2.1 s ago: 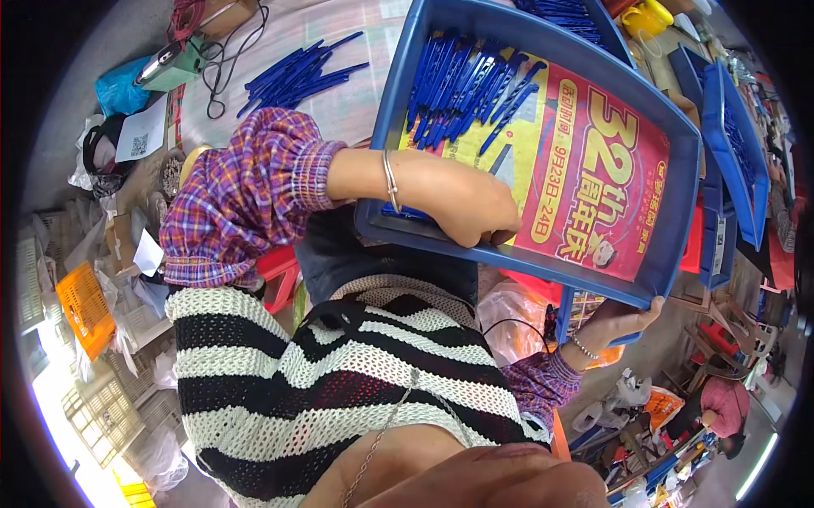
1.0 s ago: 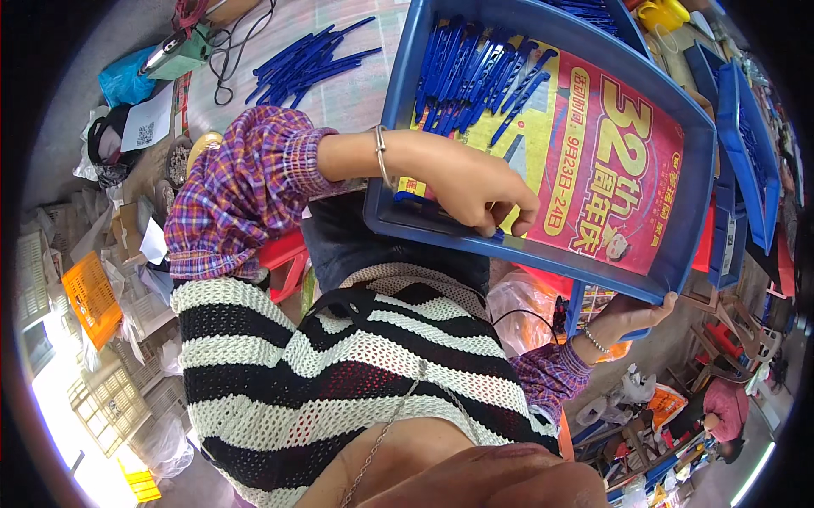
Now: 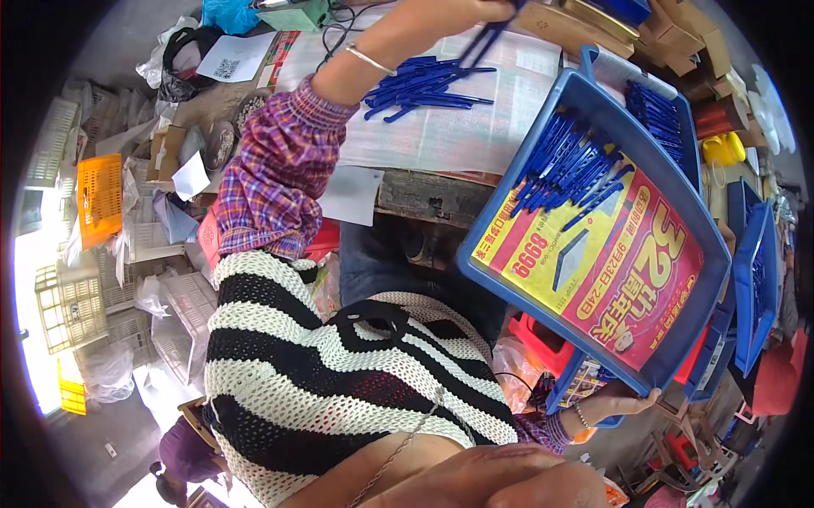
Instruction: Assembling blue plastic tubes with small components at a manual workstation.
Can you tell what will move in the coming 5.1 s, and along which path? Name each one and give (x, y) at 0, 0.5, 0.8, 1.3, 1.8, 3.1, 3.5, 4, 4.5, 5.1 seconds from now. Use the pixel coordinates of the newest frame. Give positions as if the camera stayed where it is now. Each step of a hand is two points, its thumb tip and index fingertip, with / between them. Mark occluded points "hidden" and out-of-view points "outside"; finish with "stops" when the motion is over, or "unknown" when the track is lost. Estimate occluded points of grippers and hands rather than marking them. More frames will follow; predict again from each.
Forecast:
small bunch of a few blue plastic tubes: (490, 36) (445, 64) hidden hidden hidden hidden hidden hidden hidden hidden
large bundle of blue plastic tubes: (570, 168) (570, 169) (570, 169) (561, 165) (561, 174) (565, 179) (569, 186) (572, 187) (572, 181) (578, 179)
left hand: (515, 11)/(541, 0) (441, 54)/(464, 51) (442, 64)/(460, 58) (450, 59)/(464, 50) (574, 165)/(611, 150) (544, 140)/(537, 112) (543, 150)/(535, 124) (542, 153)/(533, 126) (545, 158)/(533, 125) (549, 161)/(536, 128)

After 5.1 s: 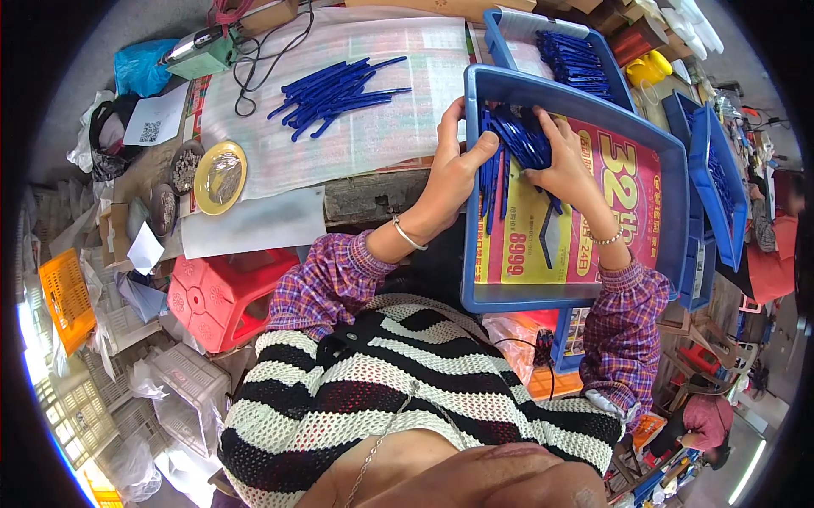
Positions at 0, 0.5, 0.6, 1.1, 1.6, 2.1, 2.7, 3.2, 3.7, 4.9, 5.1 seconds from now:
blue tray lined with a pink and yellow flyer: (572, 197) (574, 198) (574, 198) (573, 197) (572, 198) (574, 197) (572, 197) (572, 201) (567, 191) (483, 201) (467, 212)
large bundle of blue plastic tubes: (524, 142) (526, 144) (526, 145) (522, 143) (523, 145) (522, 141) (520, 149) (522, 152) (524, 159) (500, 129) (485, 128)
medium bunch of blue plastic tubes: (488, 184) (489, 185) (489, 186) (491, 186) (490, 187) (490, 187) (486, 188) (487, 188) (493, 198) (376, 210) (356, 227)
single blue plastic tube: hidden hidden hidden hidden hidden hidden hidden hidden hidden (524, 247) (516, 263)
left hand: (494, 135)/(471, 104) (492, 136)/(468, 106) (492, 137)/(467, 106) (494, 138)/(470, 106) (491, 139)/(467, 106) (493, 139)/(469, 105) (490, 140)/(460, 108) (498, 160)/(461, 123) (501, 159)/(460, 123) (362, 204)/(348, 153) (338, 225)/(324, 167)
right hand: (526, 173)/(538, 107) (525, 170)/(549, 128) (525, 169)/(547, 128) (524, 170)/(535, 132) (524, 170)/(535, 131) (526, 167)/(534, 127) (535, 171)/(529, 136) (528, 171)/(526, 136) (527, 176)/(534, 160) (474, 119)/(469, 117) (452, 118)/(442, 116)

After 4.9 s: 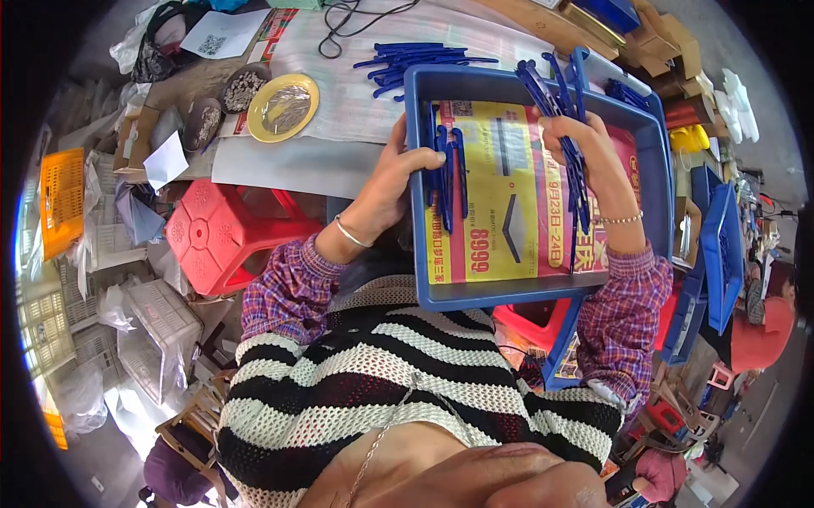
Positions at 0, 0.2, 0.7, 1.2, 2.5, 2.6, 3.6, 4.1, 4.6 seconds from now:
blue tray lined with a pink and yellow flyer: (537, 188) (527, 191) (464, 191) (378, 193) (341, 219) (340, 220) (330, 264) (321, 261) (324, 261)
large bundle of blue plastic tubes: (566, 137) (558, 132) (649, 81) (629, 138) (533, 127) (531, 126) (520, 130) (499, 116) (506, 123)
medium bunch of blue plastic tubes: (444, 171) (427, 178) (351, 190) (269, 284) (277, 333) (277, 334) (286, 330) (290, 316) (290, 308)
single blue plastic tube: (561, 232) (556, 241) (506, 231) (404, 207) (365, 213) (364, 213) (390, 252) (382, 251) (389, 254)
left hand: (441, 160)/(428, 117) (419, 169)/(408, 121) (330, 185)/(330, 144) (234, 303)/(237, 273) (254, 359)/(247, 328) (254, 360)/(247, 329) (266, 340)/(232, 310) (259, 328)/(221, 300) (261, 322)/(223, 291)
right hand: (551, 123)/(543, 121) (539, 116)/(526, 113) (640, 28)/(586, 4) (614, 123)/(614, 124) (543, 143)/(540, 118) (542, 143)/(540, 119) (532, 144)/(531, 117) (516, 139)/(509, 102) (512, 140)/(507, 101)

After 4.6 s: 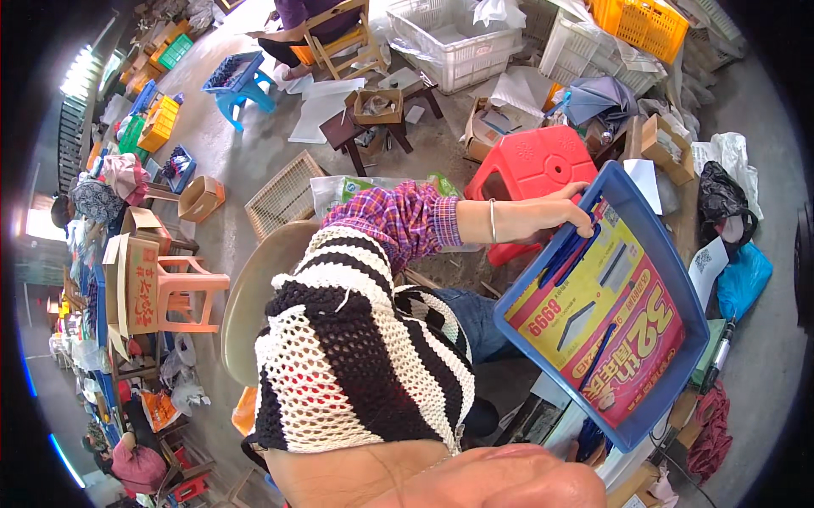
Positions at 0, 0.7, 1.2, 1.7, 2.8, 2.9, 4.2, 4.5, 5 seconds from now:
blue tray lined with a pink and yellow flyer: (605, 309) (602, 313) (601, 318) (603, 320) (589, 297) (587, 298) (589, 296) (591, 291) (589, 285)
medium bunch of blue plastic tubes: (568, 254) (571, 259) (573, 264) (569, 257) (567, 233) (566, 233) (571, 230) (564, 229) (561, 236)
single blue plastic tube: (596, 359) (594, 361) (591, 361) (600, 365) (579, 340) (578, 340) (572, 338) (577, 332) (578, 329)
left hand: (589, 234)/(595, 197) (593, 241)/(606, 203) (592, 250)/(605, 211) (581, 243)/(596, 213) (578, 217)/(598, 190) (579, 217)/(599, 191) (580, 219)/(584, 204) stops
right hand: (576, 443)/(606, 441) (597, 438)/(611, 442) (612, 438)/(630, 436) (610, 442)/(629, 435) (576, 393)/(581, 376) (573, 392)/(578, 375) (581, 258)/(580, 227) (580, 243)/(577, 220) (579, 246)/(575, 222)

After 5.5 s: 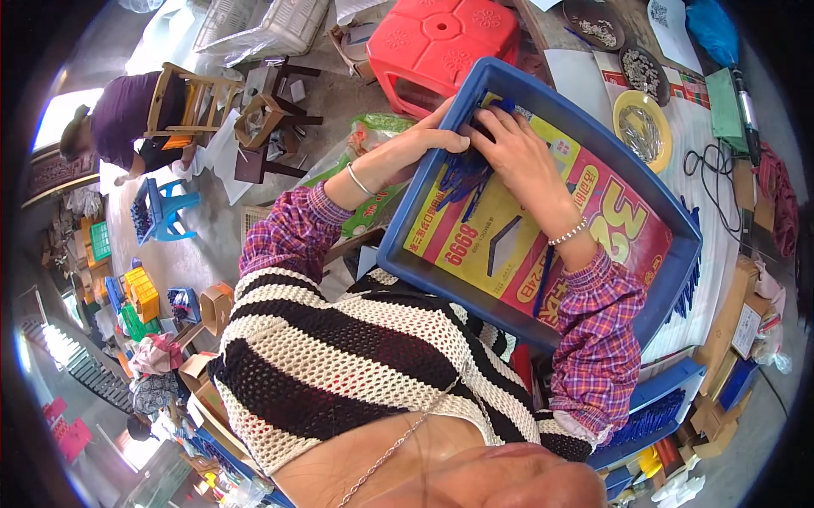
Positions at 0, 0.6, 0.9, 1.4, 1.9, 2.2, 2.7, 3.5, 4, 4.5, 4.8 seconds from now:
blue tray lined with a pink and yellow flyer: (537, 211) (543, 214) (543, 214) (545, 217) (549, 217) (551, 216) (542, 212) (541, 213) (551, 226) (552, 226) (559, 229)
medium bunch of blue plastic tubes: (468, 165) (474, 160) (477, 163) (501, 190) (516, 208) (523, 210) (515, 205) (507, 207) (504, 210) (634, 221) (738, 320)
left hand: (467, 145)/(476, 107) (465, 145)/(475, 105) (465, 147)/(474, 105) (465, 147)/(473, 105) (465, 147)/(472, 105) (464, 147)/(474, 106) (467, 149)/(479, 103) (467, 151)/(481, 106) (451, 139)/(463, 114) (453, 136)/(471, 117) (460, 136)/(477, 112)
right hand: (496, 150)/(469, 125) (499, 153)/(472, 130) (503, 165)/(477, 137) (508, 218)/(500, 167) (510, 227)/(520, 194) (515, 227)/(522, 197) (512, 222)/(523, 198) (514, 225)/(525, 205) (504, 221)/(509, 212) (608, 248)/(620, 227) (731, 307)/(735, 301)

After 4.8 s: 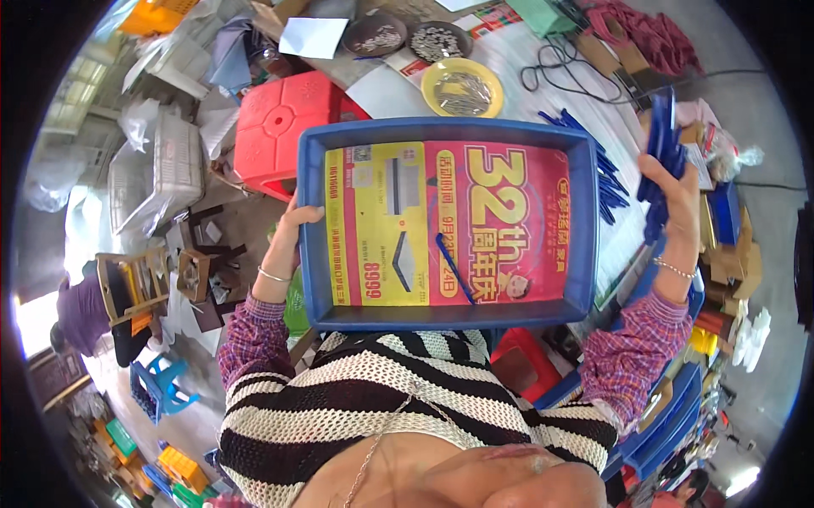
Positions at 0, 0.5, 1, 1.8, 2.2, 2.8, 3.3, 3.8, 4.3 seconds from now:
blue tray lined with a pink and yellow flyer: (448, 224) (445, 220) (444, 224) (447, 223) (447, 223) (439, 219) (438, 216) (434, 204) (207, 126)
medium bunch of blue plastic tubes: (660, 163) (625, 176) (608, 170) (606, 176) (598, 182) hidden hidden hidden hidden
single blue plastic tube: (455, 268) (452, 266) (450, 269) (451, 266) (446, 266) (450, 265) (445, 262) (541, 268) (584, 241)
left hand: (318, 212)/(325, 182) (319, 213)/(321, 178) (319, 213)/(321, 180) (315, 210)/(321, 186) (310, 206)/(323, 189) (313, 208)/(317, 180) (317, 212)/(315, 173) (292, 228)/(288, 191) (163, 227)/(163, 218)
right hand: (642, 159)/(645, 150) (615, 177)/(622, 183) (601, 175)/(610, 172) (597, 180)/(607, 169) (593, 184)/(605, 170) (480, 262)/(482, 252) (452, 276)/(464, 271) (534, 288)/(536, 285) (589, 228)/(577, 220)

